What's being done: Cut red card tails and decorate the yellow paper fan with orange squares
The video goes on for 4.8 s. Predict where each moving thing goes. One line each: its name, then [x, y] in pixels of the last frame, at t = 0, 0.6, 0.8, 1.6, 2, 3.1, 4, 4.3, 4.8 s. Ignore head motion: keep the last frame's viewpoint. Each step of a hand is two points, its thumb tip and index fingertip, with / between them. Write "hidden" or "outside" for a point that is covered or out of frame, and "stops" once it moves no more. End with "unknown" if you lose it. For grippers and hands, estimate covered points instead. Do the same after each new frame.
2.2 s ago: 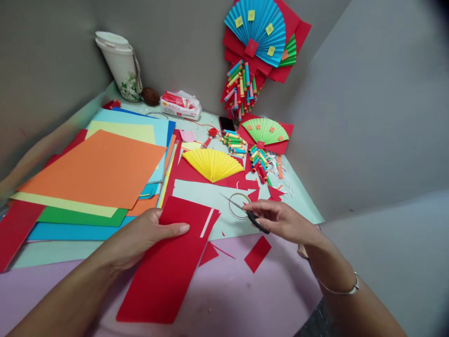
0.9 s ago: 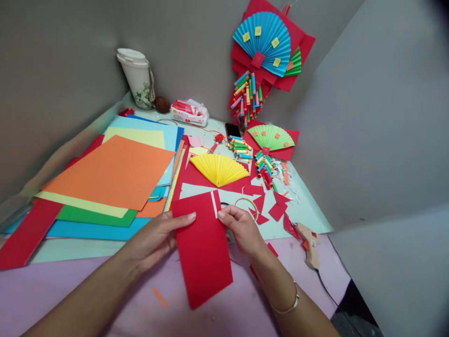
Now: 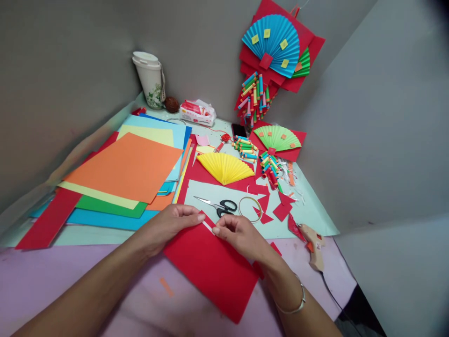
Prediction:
large red card with white tape strip: [212, 265] [217, 190] [234, 202] [227, 201] [229, 199] [226, 200] [183, 161] [200, 177] [219, 195]
black-handled scissors: [219, 207] [219, 207] [219, 207] [219, 207] [219, 207] [219, 207] [221, 206] [236, 197] [242, 198]
left hand: [208, 214]/[204, 220] [185, 191]/[180, 187] [199, 206]/[196, 199] [210, 215]/[205, 224] [210, 212]/[209, 221] [210, 215]/[206, 221] [174, 181]/[170, 192] [188, 191]/[181, 201] [205, 205]/[203, 214]
right hand: [215, 228]/[217, 236] [228, 212]/[228, 226] [223, 209]/[221, 207] [233, 205]/[229, 205] [234, 205]/[231, 203] [234, 204]/[228, 202] [221, 216]/[216, 210] [235, 203]/[230, 198] [230, 206]/[226, 212]

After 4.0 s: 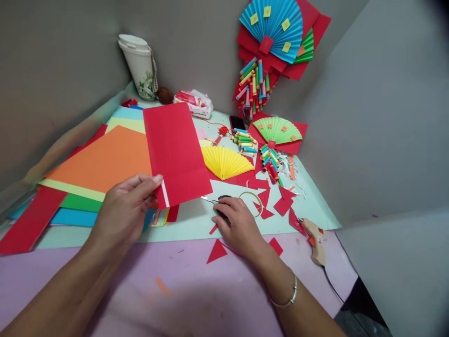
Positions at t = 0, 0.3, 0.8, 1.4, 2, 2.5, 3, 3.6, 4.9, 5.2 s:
large red card with white tape strip: [176, 154] [196, 171] [216, 190] [216, 188] [215, 189] [225, 184] [225, 183] [226, 183] [210, 202] [210, 199]
black-handled scissors: [218, 203] [235, 193] stops
thin roll of double-sided tape: [250, 205] [250, 205] [250, 205] [250, 205] [250, 205] [250, 205] [250, 205] [250, 205] [259, 202] [257, 203]
left hand: [167, 177]/[163, 188] [182, 188]/[174, 198] [201, 202]/[200, 212] [198, 199]/[199, 211] [201, 202]/[201, 211] [209, 212]/[202, 209] [210, 217]/[202, 210] [211, 223]/[206, 209] [192, 209]/[189, 211] [190, 203]/[185, 207]
right hand: [219, 214]/[214, 207] [234, 199]/[228, 194] [229, 202]/[225, 208] [229, 202]/[228, 211] [226, 205]/[225, 211] [234, 199]/[231, 203] [235, 198]/[231, 200] [235, 198]/[231, 200] [262, 194]/[255, 188] [262, 192]/[256, 191]

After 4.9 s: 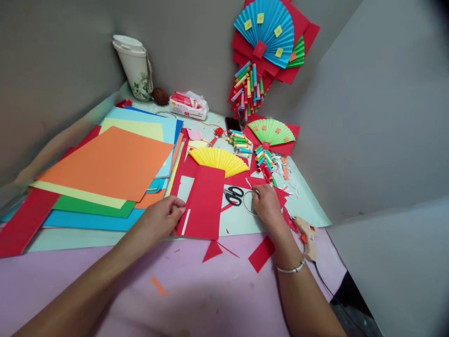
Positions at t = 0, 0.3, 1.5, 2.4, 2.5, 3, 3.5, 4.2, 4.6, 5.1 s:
black-handled scissors: [230, 194] [230, 194] [230, 194] [230, 194] [230, 194] [230, 194] [230, 194] [237, 194] [259, 205] [256, 226]
thin roll of double-sided tape: [253, 202] [252, 203] [240, 244] [233, 237] [232, 241] [220, 252] [235, 242] [232, 243] [232, 245] [232, 247]
small red card rectangle: [257, 181] [257, 181] [177, 201] [158, 201] stops
left hand: [187, 209]/[184, 212] [185, 204]/[181, 208] [174, 200]/[174, 196] [195, 215]/[186, 224] [195, 215]/[185, 224] [196, 222]/[188, 232] [207, 226]/[202, 235] [205, 222]/[200, 231] stops
right hand: [257, 194]/[250, 189] [257, 192]/[251, 191] [217, 231]/[209, 232] [216, 225]/[209, 226] [217, 221]/[208, 227] [206, 240]/[209, 241] [227, 226]/[228, 233] [247, 198]/[240, 193] [265, 211]/[257, 201] [267, 233]/[250, 222]

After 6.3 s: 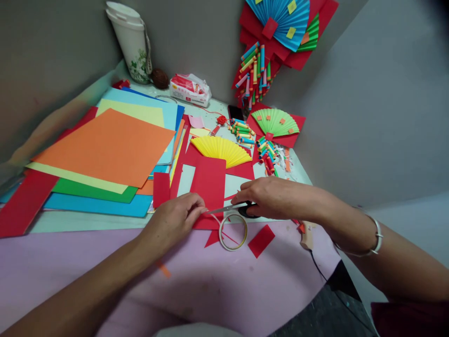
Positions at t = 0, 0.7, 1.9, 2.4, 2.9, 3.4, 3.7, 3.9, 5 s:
black-handled scissors: [237, 208] [252, 200] [255, 204] stops
thin roll of double-sided tape: [233, 231] [227, 224] stops
left hand: [203, 206]/[200, 214] [190, 199]/[185, 210] [179, 201]/[180, 202] [180, 208]/[184, 209] stops
right hand: [250, 210]/[236, 212] [252, 199]/[247, 198] [198, 205]/[199, 212] [197, 205]/[195, 212] stops

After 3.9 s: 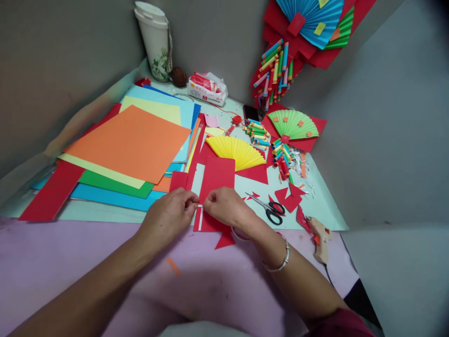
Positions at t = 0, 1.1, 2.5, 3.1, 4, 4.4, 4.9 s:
black-handled scissors: [268, 208] [268, 208] [268, 208] [268, 208] [268, 208] [258, 205] [266, 206]
right hand: [206, 204]/[207, 211] [208, 204]/[207, 212] [205, 204]/[207, 207] [206, 204]/[208, 207] [217, 221]/[206, 209] [257, 208]/[251, 201] [268, 207]/[262, 201]

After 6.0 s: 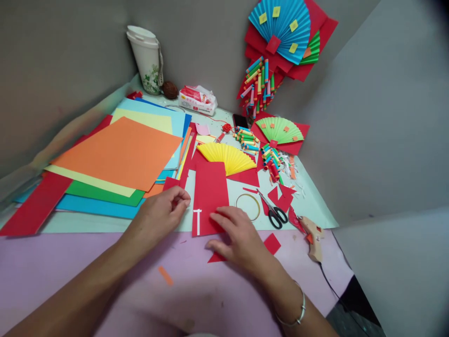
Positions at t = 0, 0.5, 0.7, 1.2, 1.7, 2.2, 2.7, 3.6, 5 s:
large red card with white tape strip: [210, 197] [216, 193] [238, 205] [206, 194] [215, 196] [216, 195] [213, 199] [215, 202] [214, 203]
left hand: [187, 201]/[186, 204] [199, 201]/[193, 213] [215, 232]/[216, 224] [210, 215]/[210, 203] [216, 223]/[212, 211] [212, 218]/[211, 210] [211, 220]/[212, 211] [216, 219]/[216, 213] [213, 218]/[215, 210]
right hand: [210, 239]/[212, 217] [237, 227]/[230, 221] [263, 232]/[264, 229] [237, 215]/[235, 216] [233, 214]/[234, 228] [227, 218]/[231, 231] stops

